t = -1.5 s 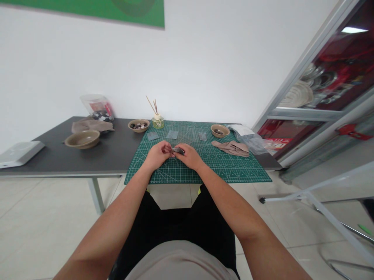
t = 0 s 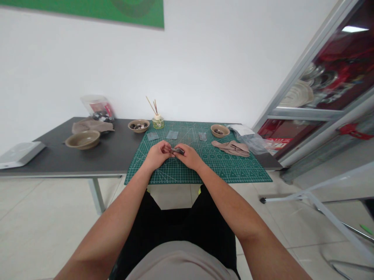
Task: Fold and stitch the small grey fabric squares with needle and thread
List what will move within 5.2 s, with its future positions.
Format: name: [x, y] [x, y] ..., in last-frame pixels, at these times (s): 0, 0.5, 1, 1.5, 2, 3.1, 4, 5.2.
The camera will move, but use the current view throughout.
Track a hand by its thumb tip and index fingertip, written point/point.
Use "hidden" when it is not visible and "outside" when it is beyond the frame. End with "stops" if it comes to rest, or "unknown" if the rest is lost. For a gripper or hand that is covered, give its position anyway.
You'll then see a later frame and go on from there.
left hand: [174, 156]/[171, 150] [171, 148]/[168, 145] stops
right hand: [174, 154]/[174, 153] [179, 148]/[182, 141] [178, 148]/[177, 146] [176, 152]/[167, 146] [176, 152]/[168, 145] stops

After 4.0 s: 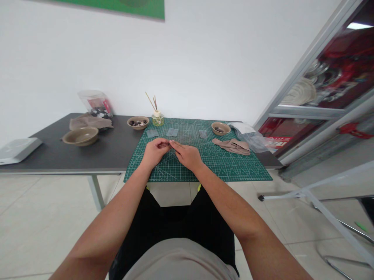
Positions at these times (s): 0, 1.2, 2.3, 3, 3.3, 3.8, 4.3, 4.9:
small grey patterned square: hidden hidden [173, 143] [174, 144] [174, 144] [174, 144] [179, 151] [179, 151]
right hand: [176, 151]/[168, 141] [176, 151]/[169, 141] [178, 149]/[171, 139] [176, 151]/[168, 141] [175, 152]/[168, 142] [176, 150]/[171, 141] [181, 141]/[184, 135] [176, 149]/[174, 145]

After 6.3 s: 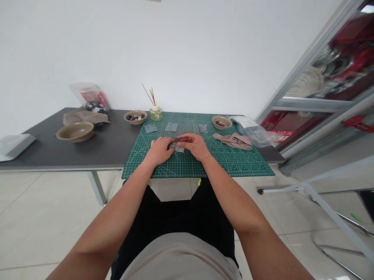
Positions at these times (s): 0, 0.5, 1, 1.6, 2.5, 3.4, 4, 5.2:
right hand: [177, 145]/[178, 138] [184, 137]/[186, 133] [184, 138]/[183, 133] [177, 145]/[178, 139] [179, 149]/[182, 150] [177, 147]/[179, 149] [178, 149]/[179, 150] [182, 146]/[184, 147]

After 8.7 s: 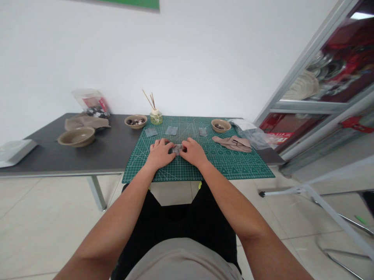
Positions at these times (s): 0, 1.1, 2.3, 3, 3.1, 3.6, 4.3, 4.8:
right hand: [181, 150]/[183, 151] [183, 147]/[184, 149] [180, 148]/[182, 151] [179, 153]/[183, 154] [179, 152]/[183, 153] [181, 150]/[183, 152] [178, 149]/[177, 147] [176, 152]/[176, 147]

